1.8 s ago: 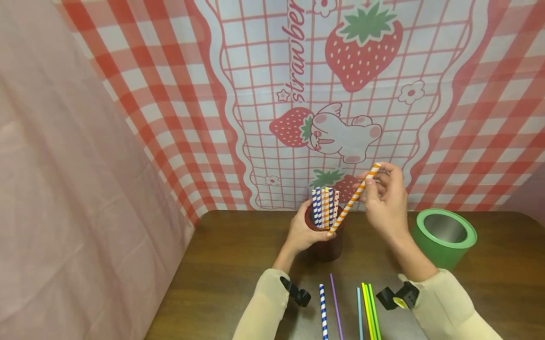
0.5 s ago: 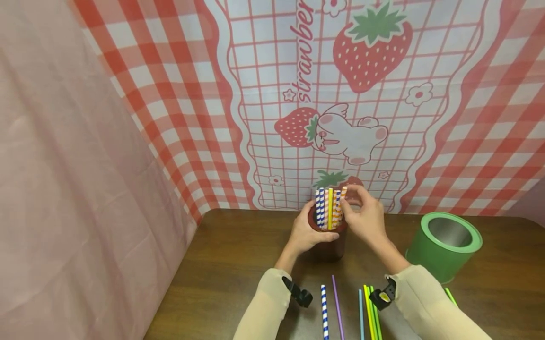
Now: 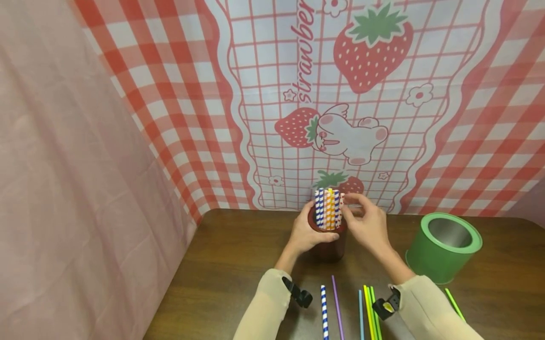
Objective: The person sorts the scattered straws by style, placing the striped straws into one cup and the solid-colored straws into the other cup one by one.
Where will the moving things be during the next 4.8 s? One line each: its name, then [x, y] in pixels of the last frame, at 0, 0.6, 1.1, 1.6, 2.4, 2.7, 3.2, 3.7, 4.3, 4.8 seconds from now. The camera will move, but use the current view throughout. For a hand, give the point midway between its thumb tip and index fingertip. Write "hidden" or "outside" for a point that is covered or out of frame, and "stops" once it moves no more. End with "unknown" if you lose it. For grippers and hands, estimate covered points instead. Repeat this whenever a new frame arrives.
blue-and-white striped straw: [324, 313] [324, 313] [324, 313] [324, 313] [326, 319] [327, 318] [339, 305] [357, 283] [361, 228] [355, 195]
right hand: [348, 202] [348, 230] [333, 269] [324, 296] [327, 298] [329, 296] [339, 275] [361, 243] [373, 199] [369, 174]

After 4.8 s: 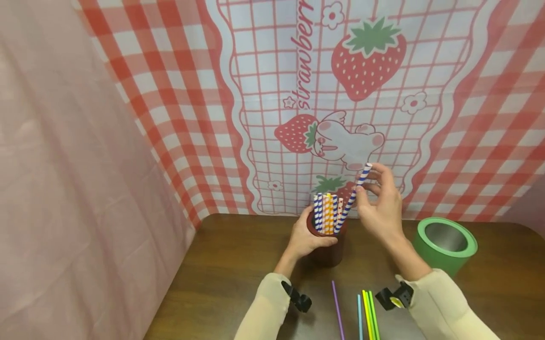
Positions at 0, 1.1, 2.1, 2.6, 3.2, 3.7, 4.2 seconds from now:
blue-and-white striped straw: [353, 198] [337, 208] [333, 214] [333, 214] hidden hidden hidden
right hand: [367, 178] [344, 195] [344, 206] [358, 204] [401, 206] [447, 212] [456, 221]

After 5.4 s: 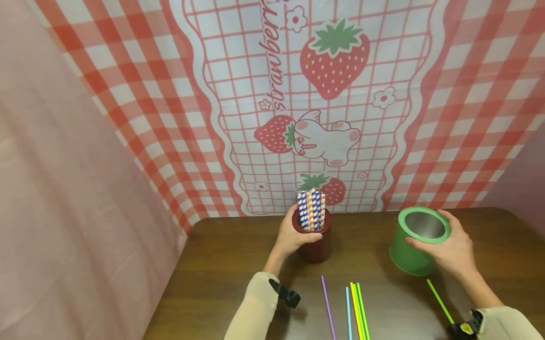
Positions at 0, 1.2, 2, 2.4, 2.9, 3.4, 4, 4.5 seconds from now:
purple straw: [328, 308] [328, 308] [328, 308] [328, 311] [325, 311] [327, 307] [361, 282] [373, 219]
left hand: [317, 218] [295, 237] [327, 277] [333, 284] [330, 285] [332, 280] [354, 239] [357, 189]

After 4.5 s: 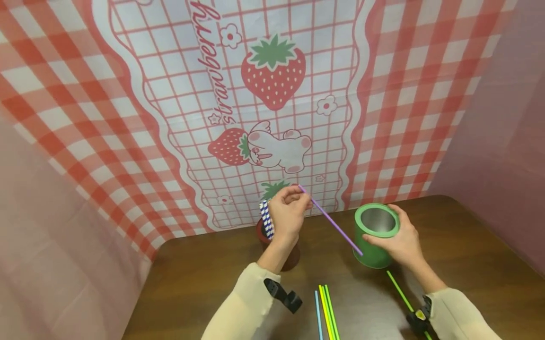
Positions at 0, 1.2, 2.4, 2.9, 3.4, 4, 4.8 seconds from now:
purple straw: [330, 220] [366, 218] stops
light blue straw: [318, 315] [318, 315] [318, 315] [318, 315] [318, 315] [318, 321] [324, 305]
left hand: [312, 193] [364, 205] [347, 231] [329, 266] [321, 295] [323, 305] [325, 278]

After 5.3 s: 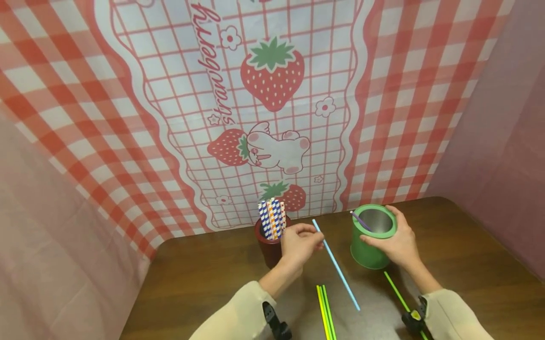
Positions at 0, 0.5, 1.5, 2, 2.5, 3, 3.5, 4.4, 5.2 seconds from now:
light blue straw: [336, 265] [334, 215] [352, 214] [361, 222] stops
left hand: [326, 233] [319, 198] [347, 204] [355, 214] [348, 229] [342, 254] [327, 282] [322, 292] [324, 295]

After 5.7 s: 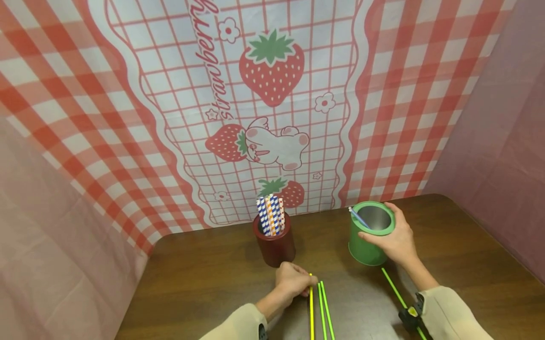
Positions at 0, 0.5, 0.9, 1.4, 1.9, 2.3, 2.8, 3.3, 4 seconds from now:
yellow straw: [312, 308] [324, 290] [334, 257] [334, 211] [342, 209] [354, 215] [358, 218] stops
left hand: [318, 279] [317, 246] [316, 219] [309, 194] [325, 194] [344, 204] [352, 211] [347, 224] [334, 265]

